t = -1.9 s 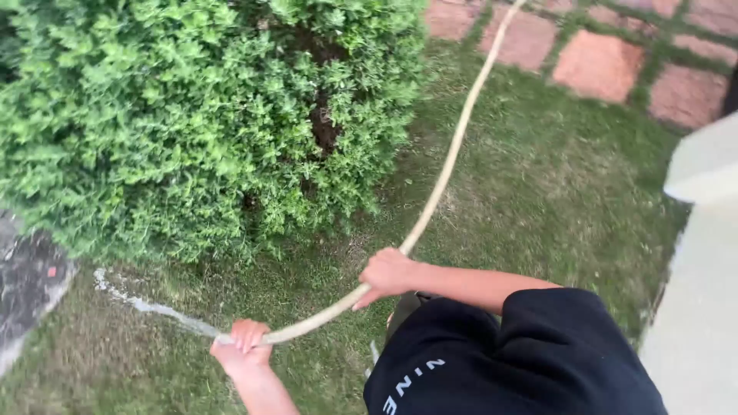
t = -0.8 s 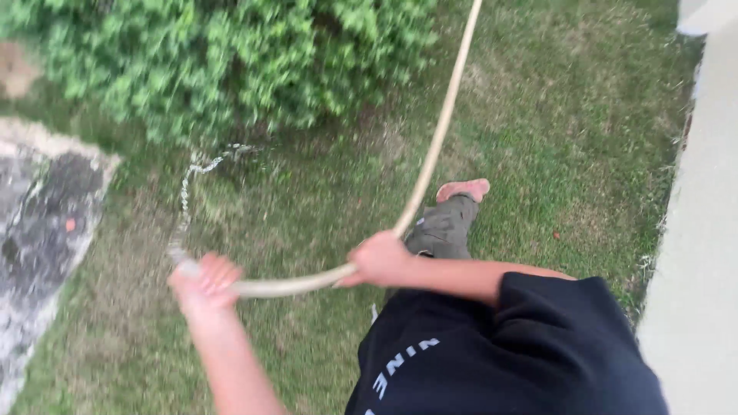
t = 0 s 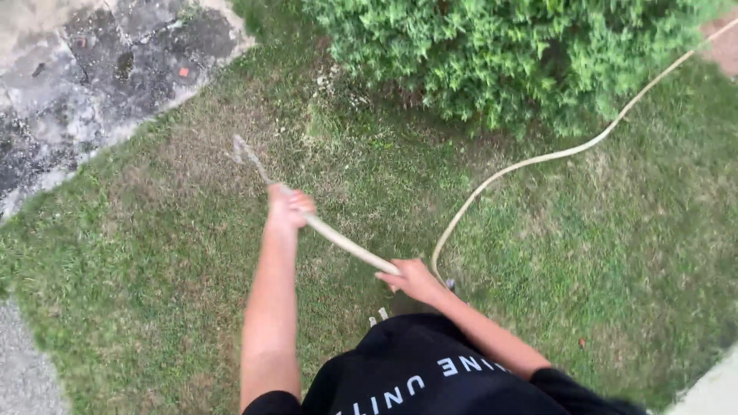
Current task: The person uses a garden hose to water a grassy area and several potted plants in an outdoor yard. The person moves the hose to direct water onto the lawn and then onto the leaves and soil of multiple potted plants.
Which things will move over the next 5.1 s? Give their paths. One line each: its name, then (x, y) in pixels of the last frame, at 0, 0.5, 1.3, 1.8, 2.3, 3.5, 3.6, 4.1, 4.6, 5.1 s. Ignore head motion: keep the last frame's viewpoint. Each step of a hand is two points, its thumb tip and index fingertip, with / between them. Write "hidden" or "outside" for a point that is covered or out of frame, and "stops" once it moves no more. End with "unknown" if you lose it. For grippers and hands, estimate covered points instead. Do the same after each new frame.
beige garden hose: (441, 248) (432, 218) (194, 224) (104, 128) (41, 124) outside outside outside outside outside
left hand: (271, 184)/(302, 183) (452, 102)/(452, 125) (172, 117)/(159, 132) (59, 0)/(44, 17) (70, 23)/(35, 29) outside outside outside outside outside
right hand: (378, 277)/(390, 281) (418, 249)/(428, 267) (219, 246)/(231, 263) (160, 165)/(164, 170) (78, 165)/(70, 173) unknown

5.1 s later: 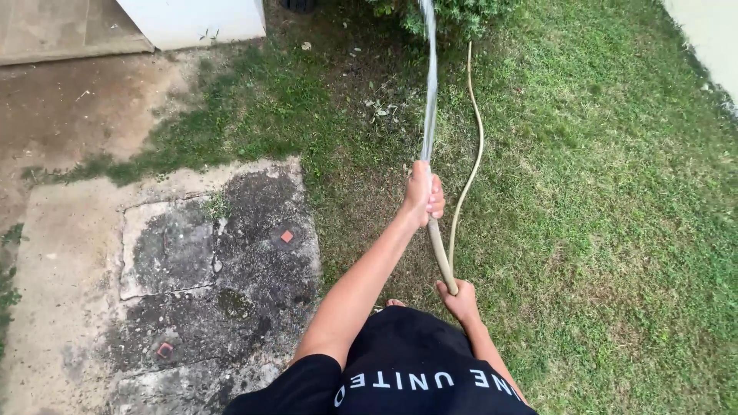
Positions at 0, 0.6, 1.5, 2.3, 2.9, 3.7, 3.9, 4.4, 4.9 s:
beige garden hose: (445, 269) (466, 276) (470, 288) (471, 284) (477, 282) (470, 192) (451, 181) (386, 174) (280, 55)
left hand: (427, 161)/(432, 183) (444, 178)/(452, 200) (447, 190)/(457, 215) (448, 188)/(457, 211) (454, 176)/(480, 202) outside unknown
right hand: (436, 283)/(446, 297) (456, 290)/(467, 305) (459, 298)/(468, 311) (461, 296)/(471, 310) (466, 294)/(474, 310) (472, 125)/(473, 133) (447, 119)/(452, 126) (394, 139)/(399, 112) (258, 80)/(268, 93)

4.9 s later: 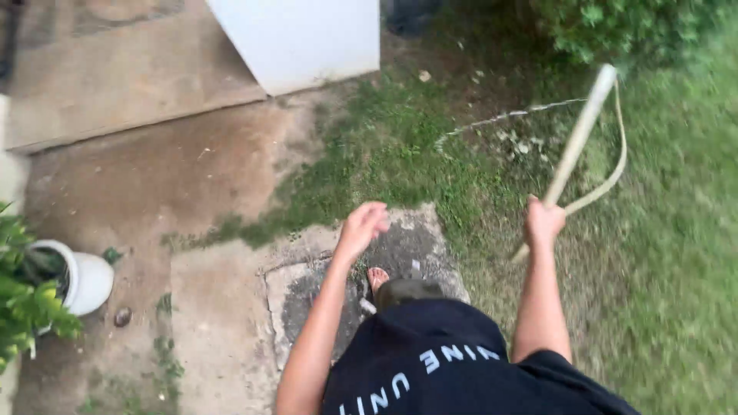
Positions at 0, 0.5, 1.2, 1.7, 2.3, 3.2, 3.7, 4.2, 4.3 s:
beige garden hose: (565, 173) (457, 127) (356, 101) (323, 171) (246, 192) (265, 94) (259, 92) (269, 94) (269, 95)
left hand: (379, 216)/(385, 212) (473, 41)/(480, 67) (407, 5)/(393, 32) (408, 58)/(377, 75) (309, 137)/(289, 149) (311, 1)/(293, 19) outside/(278, 7) outside/(283, 7) outside/(284, 18)
right hand: (529, 201)/(536, 213) (444, 147)/(439, 159) (350, 126)/(352, 132) (307, 230)/(307, 230) (232, 215)/(240, 218) (264, 132)/(255, 140) (265, 127)/(258, 138) (275, 127)/(270, 138) (272, 128)/(267, 139)

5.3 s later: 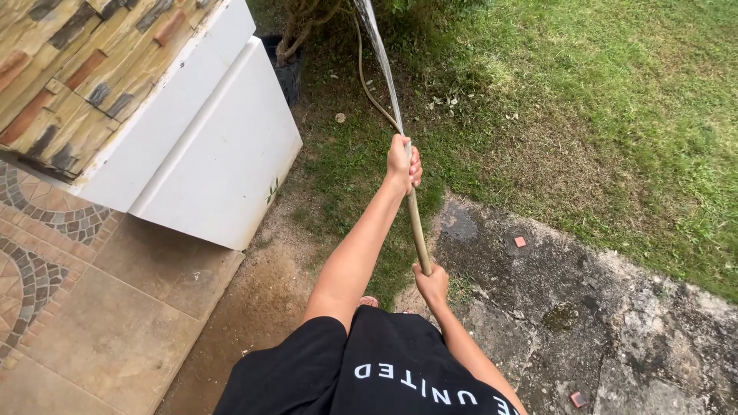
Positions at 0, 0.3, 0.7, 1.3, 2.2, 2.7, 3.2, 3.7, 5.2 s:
beige garden hose: (419, 236) (428, 222) (418, 224) (430, 229) (439, 247) (443, 241) (441, 246) (439, 246) (426, 253)
left hand: (407, 136)/(411, 158) (428, 113)/(429, 139) (393, 118)/(400, 140) (433, 124)/(435, 148) (430, 152)/(434, 173) (446, 144)/(449, 168) (438, 149)/(441, 173) (434, 148)/(438, 172) (389, 174)/(399, 189)
right hand: (412, 265)/(418, 277) (414, 249)/(417, 262) (416, 253)/(418, 264) (417, 260)/(419, 271) (439, 279)/(436, 287) (437, 275)/(435, 285) (438, 278)/(436, 289) (434, 278)/(433, 289) (442, 292)/(438, 297)

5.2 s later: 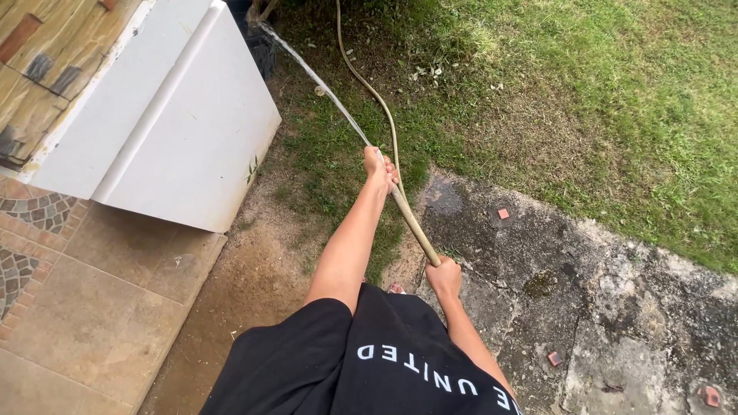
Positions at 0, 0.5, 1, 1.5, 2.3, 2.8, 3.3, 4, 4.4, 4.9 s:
beige garden hose: (413, 225) (445, 206) (454, 200) (449, 200) (455, 204) (446, 213) (449, 214) (461, 232) (467, 224) (465, 221)
left hand: (373, 145)/(384, 160) (451, 92)/(454, 119) (465, 85)/(468, 119) (451, 91)/(455, 122) (469, 93)/(469, 119) (457, 109)/(458, 134) (462, 116)/(469, 140) (503, 139)/(494, 161) (507, 126)/(500, 151) (493, 122)/(490, 151)
right hand: (428, 263)/(425, 267) (438, 238)/(436, 251) (441, 225)/(440, 241) (441, 230)/(439, 244) (442, 238)/(439, 251) (439, 249)/(435, 260) (439, 251)/(433, 259) (448, 265)/(441, 274) (455, 257)/(451, 267) (452, 255)/(449, 265)

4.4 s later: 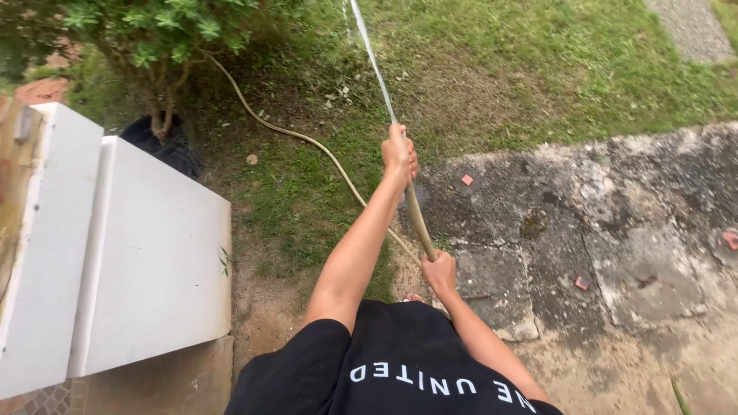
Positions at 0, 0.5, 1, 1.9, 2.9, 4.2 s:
beige garden hose: (419, 224) (414, 223) (408, 220) (416, 224) (400, 182) (379, 153)
left hand: (401, 126)/(408, 150) (387, 130)/(397, 155) (363, 136)/(376, 157) (390, 140)/(401, 157) (423, 81)/(422, 72) (511, 112)/(519, 103)
right hand: (428, 256)/(428, 267) (424, 255)/(426, 267) (424, 252)/(422, 262) (425, 264)/(425, 275) (385, 221)/(386, 230) (382, 212)/(384, 229)

